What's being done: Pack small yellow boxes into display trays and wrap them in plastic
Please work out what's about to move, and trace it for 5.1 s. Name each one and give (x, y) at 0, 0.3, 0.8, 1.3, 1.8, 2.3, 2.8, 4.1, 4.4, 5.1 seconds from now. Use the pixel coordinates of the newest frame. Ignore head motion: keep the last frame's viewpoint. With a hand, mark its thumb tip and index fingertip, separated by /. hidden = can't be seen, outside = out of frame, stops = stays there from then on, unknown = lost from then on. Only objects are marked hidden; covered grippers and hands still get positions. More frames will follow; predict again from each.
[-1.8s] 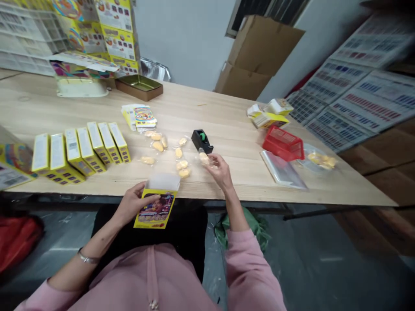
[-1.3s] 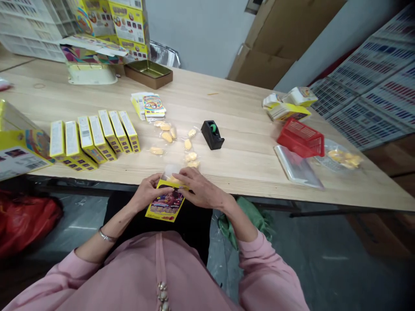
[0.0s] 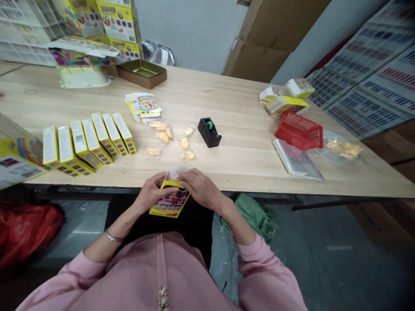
small yellow printed box: (171, 199) (169, 208) (184, 173) stops
left hand: (178, 191)/(175, 179) (180, 196)/(179, 185) (186, 167)/(169, 149) (172, 171)/(171, 162) (175, 162)/(170, 162) (176, 159)/(178, 155) (181, 155)/(186, 151) (182, 163)/(183, 161) (184, 165)/(184, 164) (183, 166)/(184, 163)
right hand: (179, 185)/(173, 182) (171, 207)/(170, 198) (193, 168)/(206, 150) (195, 171)/(199, 161) (200, 165)/(202, 160) (201, 160)/(197, 157) (199, 158)/(196, 154) (214, 148)/(213, 139) (215, 130)/(217, 134) unknown

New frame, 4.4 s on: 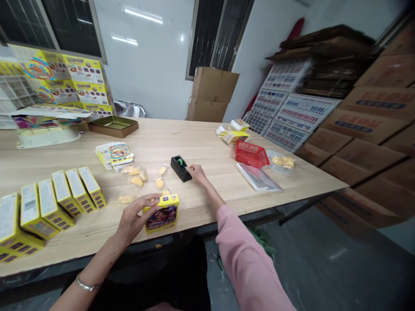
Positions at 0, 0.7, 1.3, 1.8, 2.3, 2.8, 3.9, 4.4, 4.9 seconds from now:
small yellow printed box: (161, 215) (162, 216) (163, 214) (164, 211) (178, 209) (222, 180) stops
small yellow printed box: (119, 152) (119, 152) (119, 152) (119, 152) (119, 152) (119, 152) (112, 153) (111, 156) (112, 160)
bagged yellow toy: (126, 199) (126, 199) (126, 199) (126, 199) (126, 199) (133, 200) (141, 208) stops
left hand: (158, 208)/(158, 207) (158, 210)/(159, 206) (159, 210)/(159, 207) (158, 211)/(169, 202) (162, 217)/(164, 195) (137, 207)/(135, 195) (146, 218)/(145, 199) stops

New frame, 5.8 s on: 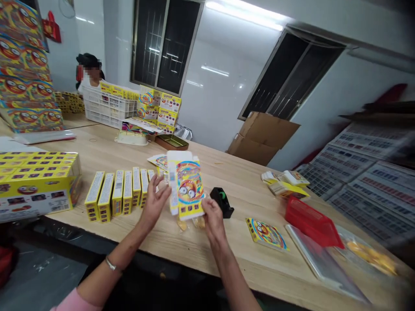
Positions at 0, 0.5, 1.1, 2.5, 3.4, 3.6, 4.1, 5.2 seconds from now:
small yellow printed box: (187, 186) (210, 238) (230, 238) (240, 246) (232, 299) outside outside (198, 263)
left hand: (169, 191)/(160, 178) (192, 218)/(188, 203) (202, 231)/(197, 216) (206, 219)/(205, 211) (204, 244)/(201, 241) (195, 267)/(191, 267) (198, 293)/(201, 287) (174, 234)/(173, 224)
right hand: (201, 199)/(203, 202) (201, 215)/(211, 213) (215, 222)/(225, 217) (226, 228)/(227, 220) (218, 252)/(214, 252) (208, 276)/(203, 277) outside/(211, 301) (232, 200)/(233, 203)

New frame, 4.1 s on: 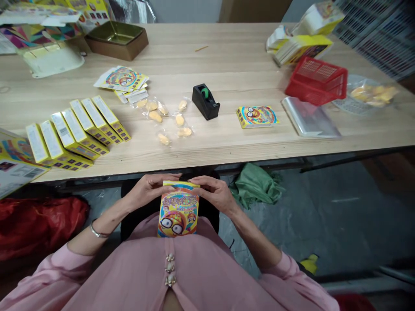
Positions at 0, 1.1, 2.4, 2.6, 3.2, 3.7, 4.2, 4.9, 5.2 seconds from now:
small yellow printed box: (179, 210) (152, 174) (170, 142) (169, 141) (173, 188) (142, 162) (152, 150) (158, 155) (159, 156)
bagged yellow toy: (185, 131) (185, 131) (185, 131) (185, 131) (185, 131) (179, 125) (171, 117) (185, 130) (185, 129)
bagged yellow toy: (163, 139) (163, 139) (163, 139) (163, 139) (163, 139) (161, 129) (157, 115) (171, 133) hidden
left hand: (175, 186)/(180, 181) (134, 158)/(137, 149) (164, 159)/(170, 151) (160, 153)/(164, 143) (159, 172)/(172, 165) (141, 168)/(136, 158) (149, 143)/(149, 135) (158, 148)/(161, 135) (162, 149)/(165, 137)
right hand: (193, 190)/(190, 185) (210, 95)/(213, 99) (171, 145)/(177, 157) (169, 145)/(185, 156) (178, 149)/(175, 147) (164, 139)/(168, 131) (172, 120)/(169, 111) (175, 129)/(172, 129) (172, 133)/(169, 130)

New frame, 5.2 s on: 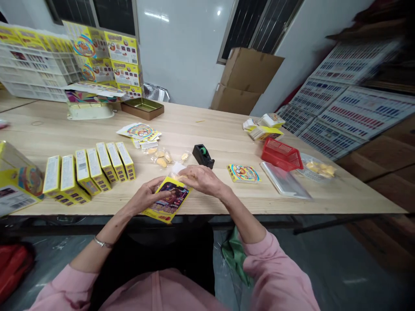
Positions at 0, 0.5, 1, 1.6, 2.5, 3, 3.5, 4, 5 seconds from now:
small yellow printed box: (167, 200) (173, 203) (171, 200) (147, 207) (160, 206) (159, 206) (158, 211) (164, 214) (170, 209)
bagged yellow toy: (181, 167) (181, 167) (181, 167) (181, 167) (170, 168) (167, 182) hidden hidden hidden
bagged yellow toy: (185, 156) (185, 156) (185, 156) (183, 162) (179, 177) (190, 177) hidden hidden hidden
left hand: (172, 193)/(174, 182) (178, 194)/(179, 185) (176, 189)/(177, 179) (145, 190)/(145, 186) (162, 190)/(163, 184) (163, 198)/(161, 186) (165, 202)/(162, 191) (170, 212)/(168, 197) (174, 202)/(170, 188)
right hand: (182, 180)/(179, 177) (188, 183)/(183, 170) (182, 180)/(177, 179) (186, 161)/(180, 158) (176, 176)/(173, 175) (182, 169)/(185, 169) (172, 188)/(169, 180) (178, 196)/(177, 199) (178, 197)/(174, 191)

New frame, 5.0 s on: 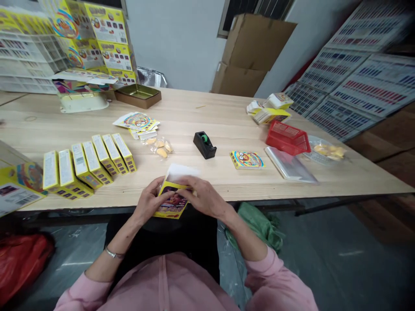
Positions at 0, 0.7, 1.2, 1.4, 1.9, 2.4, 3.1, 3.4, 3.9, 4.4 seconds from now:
small yellow printed box: (171, 199) (183, 173) (184, 177) (185, 176) (185, 174) (185, 175) (187, 179) stops
left hand: (174, 192)/(170, 178) (177, 174)/(172, 165) (175, 165)/(172, 164) (175, 163)/(175, 154) (181, 159)/(180, 158) (178, 163)/(185, 158) (182, 172)/(183, 169) (182, 174)/(184, 170) (184, 174)/(184, 171) (185, 175)/(185, 171)
right hand: (178, 187)/(173, 182) (195, 172)/(197, 160) (197, 168)/(198, 166) (196, 166)/(199, 158) (198, 162)/(195, 158) (198, 169)/(194, 162) (216, 142)/(215, 143) (208, 142)/(210, 145) (214, 151)/(216, 157) (192, 171)/(193, 186)

